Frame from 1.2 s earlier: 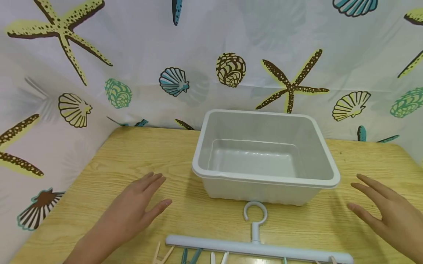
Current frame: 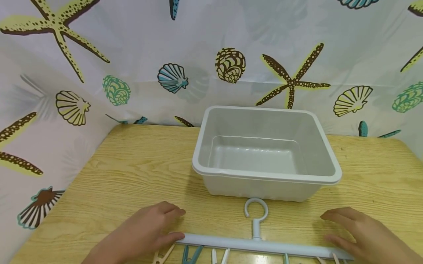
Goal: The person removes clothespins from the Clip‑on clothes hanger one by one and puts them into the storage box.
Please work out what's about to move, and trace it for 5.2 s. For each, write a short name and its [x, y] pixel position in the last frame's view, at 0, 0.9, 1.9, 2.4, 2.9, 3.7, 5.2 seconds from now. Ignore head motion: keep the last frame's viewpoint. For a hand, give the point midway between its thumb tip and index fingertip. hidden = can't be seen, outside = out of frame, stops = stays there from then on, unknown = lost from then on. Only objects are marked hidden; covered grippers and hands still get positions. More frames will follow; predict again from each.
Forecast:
pale blue clip hanger: [257, 246] [257, 246] [257, 246] [256, 247] [257, 247] [259, 245] [262, 194]
left hand: [177, 214] [177, 223] [177, 231] [177, 231] [177, 230] [173, 229] [176, 184]
right hand: [298, 219] [295, 233] [291, 241] [288, 241] [290, 242] [297, 244] [313, 202]

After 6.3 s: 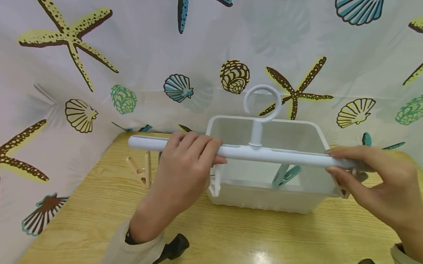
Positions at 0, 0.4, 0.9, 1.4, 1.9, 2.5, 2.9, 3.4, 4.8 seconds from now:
pale blue clip hanger: [254, 153] [246, 144] [242, 143] [240, 139] [236, 137] [240, 140] [239, 141] [233, 139] [241, 147]
gray clothespin: [360, 176] [360, 176] [350, 167] [358, 163] [366, 150] [377, 151] [367, 151] [357, 154] [379, 154]
left hand: [210, 145] [204, 137] [201, 137] [198, 135] [196, 136] [200, 140] [200, 140] [195, 138] [200, 145]
right hand: [309, 159] [316, 154] [316, 156] [323, 151] [329, 145] [345, 142] [340, 144] [326, 145] [343, 147]

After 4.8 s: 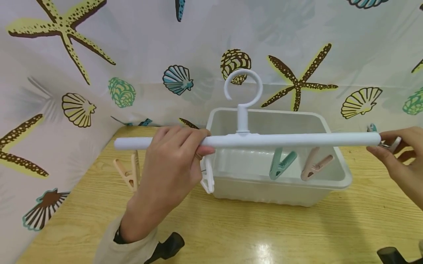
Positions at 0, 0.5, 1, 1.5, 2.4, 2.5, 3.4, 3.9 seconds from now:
pale blue clip hanger: [243, 140] [252, 149] [257, 154] [258, 157] [256, 155] [255, 155] [247, 149] [255, 153]
gray clothespin: [389, 144] [362, 138] [343, 143] [339, 149] [268, 169] [261, 171] stops
pink clothespin: [315, 165] [315, 165] [315, 165] [315, 165] [315, 165] [315, 165] [322, 178] [324, 187]
left hand: [201, 138] [206, 144] [211, 148] [211, 150] [210, 150] [210, 148] [201, 144] [206, 148]
right hand: [348, 139] [330, 140] [313, 141] [305, 144] [309, 151] [310, 150] [301, 172] [297, 188]

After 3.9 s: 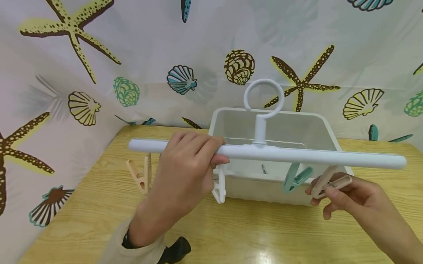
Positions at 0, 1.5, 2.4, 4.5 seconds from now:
pale blue clip hanger: [260, 152] [270, 162] [261, 152] [259, 149]
pink clothespin: [329, 183] [354, 193] [346, 189] [336, 195]
left hand: [212, 146] [222, 150] [214, 144] [217, 143]
right hand: [301, 186] [331, 187] [323, 184] [318, 191]

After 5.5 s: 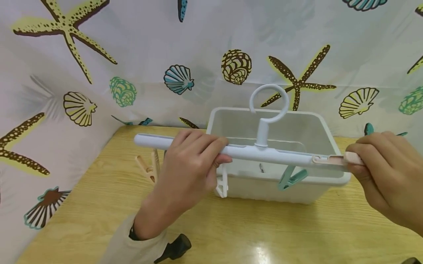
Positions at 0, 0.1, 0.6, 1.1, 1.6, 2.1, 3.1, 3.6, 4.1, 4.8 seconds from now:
pale blue clip hanger: [260, 153] [261, 154] [262, 154] [265, 154] [262, 153] [262, 155] [263, 158] stops
pink clothespin: [341, 159] [341, 156] [337, 140] [333, 131] [327, 124] [320, 119] [303, 119] [299, 126] [291, 129] [286, 138]
left hand: [217, 146] [217, 146] [218, 147] [220, 149] [219, 148] [219, 150] [219, 152] [220, 154] stops
right hand: [326, 157] [324, 154] [319, 140] [316, 133] [309, 128] [304, 128] [286, 127] [280, 130] [272, 133] [265, 140]

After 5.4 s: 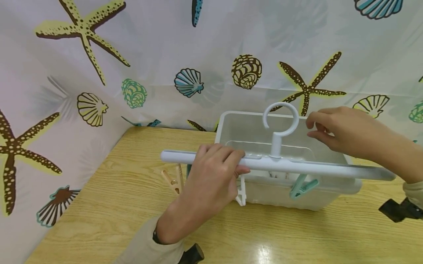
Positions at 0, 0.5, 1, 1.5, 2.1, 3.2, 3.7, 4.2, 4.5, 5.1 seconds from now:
pale blue clip hanger: [275, 164] [275, 164] [277, 163] [282, 165] [284, 165] [286, 171] [284, 170] [284, 149] stops
mint green clothespin: [302, 187] [302, 187] [302, 187] [302, 187] [320, 198] [343, 200] [340, 197] [344, 167] [341, 167] [345, 177]
left hand: [230, 159] [231, 159] [232, 158] [236, 158] [237, 158] [239, 165] [238, 165] [238, 149] [238, 151] [240, 147]
right hand: [287, 135] [303, 143] unknown

